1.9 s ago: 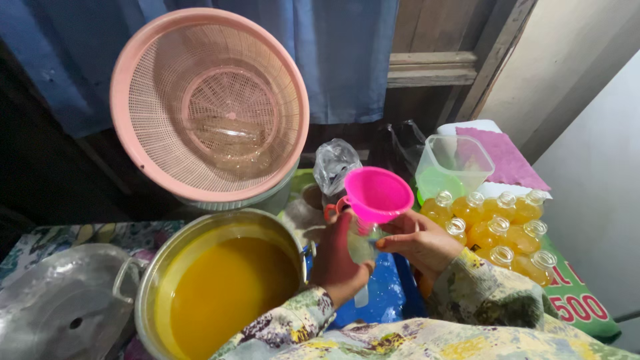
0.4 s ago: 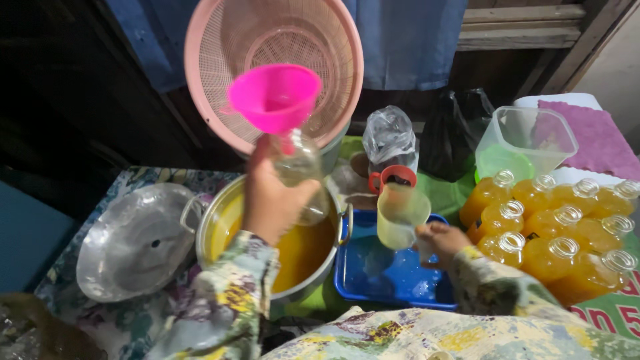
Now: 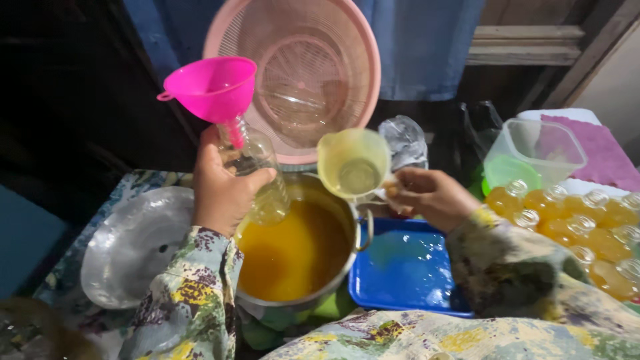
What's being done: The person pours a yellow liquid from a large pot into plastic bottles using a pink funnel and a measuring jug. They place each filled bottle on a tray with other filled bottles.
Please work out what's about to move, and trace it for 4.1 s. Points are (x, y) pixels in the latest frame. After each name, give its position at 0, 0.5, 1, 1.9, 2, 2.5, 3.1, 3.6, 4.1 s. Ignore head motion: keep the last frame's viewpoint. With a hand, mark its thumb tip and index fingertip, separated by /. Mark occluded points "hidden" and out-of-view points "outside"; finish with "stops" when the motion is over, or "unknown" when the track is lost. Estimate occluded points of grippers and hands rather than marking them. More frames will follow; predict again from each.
pink plastic funnel: (213, 90) (224, 104) (221, 105) (248, 145) (255, 147) (277, 155) (283, 155) (300, 166) (299, 165)
clear plastic bottle: (255, 175) (246, 181) (239, 179) (254, 191) (259, 191) (274, 198) (278, 199) (290, 209) (292, 209)
translucent yellowish measuring jug: (354, 165) (315, 221) (321, 223) (325, 202) (331, 181) (331, 116) (336, 116) (340, 126) (333, 131)
left hand: (273, 171)/(238, 126) (261, 173)/(239, 132) (257, 171)/(236, 129) (275, 200)/(249, 161) (278, 205)/(257, 165) (290, 216)/(264, 166) (294, 217)/(269, 164) (303, 227)/(286, 176) (303, 226)/(287, 180)
right hand: (393, 192)/(387, 190) (331, 242)/(333, 235) (331, 259)/(327, 246) (365, 187)/(355, 186) (383, 168)/(366, 163) (376, 84)/(353, 77) (349, 65)/(352, 63) (348, 81)/(350, 74) (339, 89)/(341, 84)

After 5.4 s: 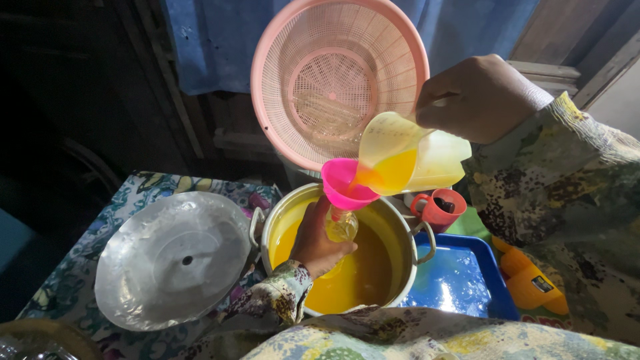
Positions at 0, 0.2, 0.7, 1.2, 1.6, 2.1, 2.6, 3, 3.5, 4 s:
translucent yellowish measuring jug: (412, 154) (411, 154) (410, 154) (410, 156) (410, 157) (408, 159) (403, 159) (399, 158) (388, 154) (389, 157)
right hand: (424, 117)/(420, 111) (424, 115)/(421, 112) (422, 118)/(416, 113) (420, 121)/(414, 115) (419, 122)/(413, 117) (417, 125)/(413, 121) (412, 129)/(408, 121) (408, 131)/(404, 121) (401, 135)/(397, 123) (416, 137)/(408, 127)

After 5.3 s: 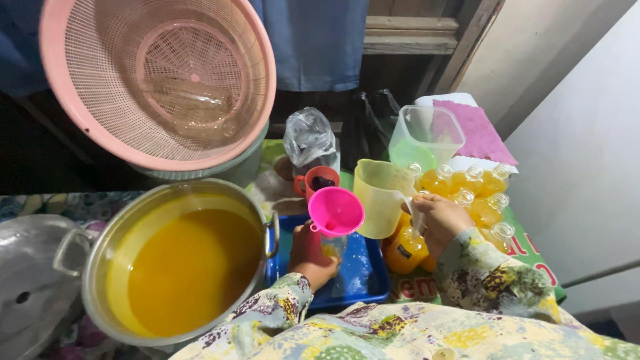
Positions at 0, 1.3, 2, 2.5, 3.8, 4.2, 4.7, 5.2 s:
pink plastic funnel: (335, 212) hidden (357, 227) (357, 227) (351, 229) (352, 231) (352, 233) (355, 236)
clear plastic bottle: (333, 248) (323, 261) stops
translucent yellowish measuring jug: (382, 197) (274, 160) (188, 236) (191, 247) (242, 194) (248, 200) (270, 203) (301, 215)
left hand: (339, 258)/(325, 227) (292, 197)/(298, 207) (199, 266)/(205, 253) (204, 271)/(209, 274) (220, 171)/(218, 183) (229, 175)/(224, 188) (254, 179)/(247, 187) (301, 190)/(293, 194)
right hand: (416, 199)/(407, 199) (309, 202)/(305, 193) (271, 263)/(271, 228) (280, 268)/(287, 222) (362, 242)/(378, 244) (376, 223)/(378, 219) (383, 238)/(378, 246) (383, 228)/(382, 236)

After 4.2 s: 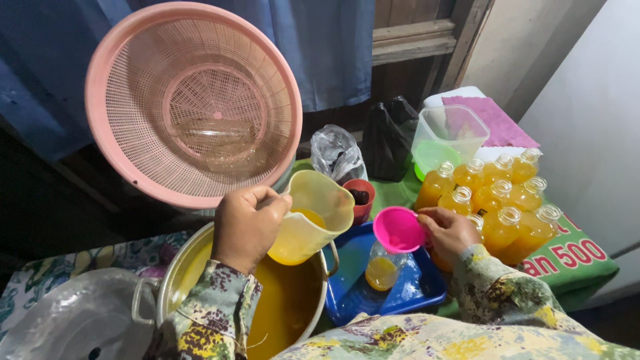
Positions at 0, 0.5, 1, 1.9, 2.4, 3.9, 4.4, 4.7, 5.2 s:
translucent yellowish measuring jug: (308, 217) (330, 216) (362, 222) (366, 220) (371, 219) stops
left hand: (287, 196)/(283, 209) (312, 195)/(305, 204) (358, 198)/(349, 203) (367, 195)/(365, 191) (374, 191)/(370, 190) (375, 192)/(374, 188) (375, 197)/(377, 191) (377, 197)/(378, 193) (378, 199)/(375, 198)
right hand: (421, 218)/(420, 214) (432, 232)/(428, 240) (429, 222)/(429, 230) (431, 227)/(425, 232) (431, 227)/(425, 231) (431, 226)/(426, 231) (429, 230)/(422, 235) stops

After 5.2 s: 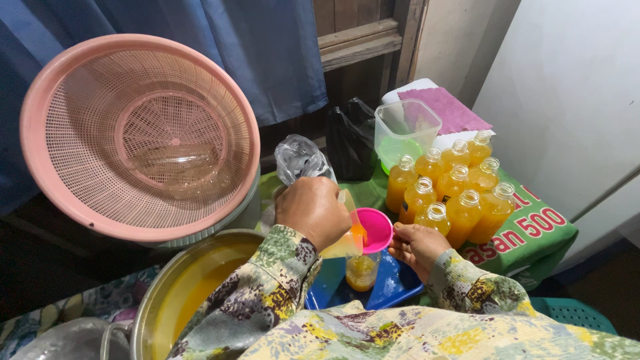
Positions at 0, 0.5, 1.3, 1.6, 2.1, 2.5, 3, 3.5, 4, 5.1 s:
translucent yellowish measuring jug: (336, 228) (336, 228) (336, 228) (336, 228) (333, 227) (328, 224) (321, 220) (318, 216) (313, 205) (279, 229)
left hand: (336, 203)/(335, 203) (339, 204)/(335, 205) (351, 200)/(338, 205) (351, 198)/(338, 205) (350, 203)/(342, 207) (348, 212)/(346, 211) (351, 216)/(343, 211) (353, 218)/(347, 212) (354, 215)/(354, 216) (263, 211)/(256, 218)
right hand: (399, 225)/(393, 231) (399, 225)/(393, 231) (397, 225)/(392, 232) (395, 225)/(392, 233) (394, 225)/(391, 233) (394, 225)/(391, 233) (394, 225)/(390, 234) (394, 225)/(390, 233) (393, 224)/(390, 233) (406, 210)/(412, 211)

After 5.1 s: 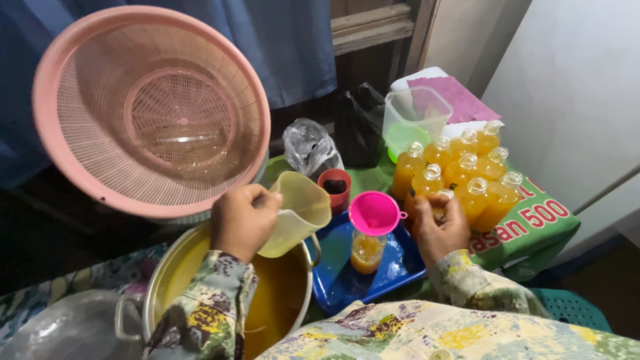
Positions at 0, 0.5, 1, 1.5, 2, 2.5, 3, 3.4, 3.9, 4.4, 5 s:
pink plastic funnel: (374, 214) (374, 214) (374, 214) (374, 214) (374, 214) (374, 214) (371, 215) (380, 219) (383, 221) stops
translucent yellowish measuring jug: (294, 213) (246, 254) (232, 269) (217, 285) (250, 290) (249, 276) (293, 222) (321, 213) (331, 214) (336, 215) (342, 214)
left hand: (279, 195)/(271, 202) (239, 245)/(236, 241) (238, 268)/(235, 266) (236, 296)/(243, 293) (248, 285)/(245, 282) (233, 257)/(230, 270) (276, 197)/(273, 210) (313, 187)/(307, 198) (328, 186)/(317, 196) (339, 188)/(328, 191) (348, 185)/(336, 187)
right hand: (419, 199)/(424, 200) (318, 281)/(316, 235) (320, 287)/(321, 239) (317, 285)/(309, 248) (318, 287)/(308, 248) (320, 275)/(316, 237) (397, 206)/(400, 198) (411, 219)/(415, 214) (409, 223)/(411, 220) stops

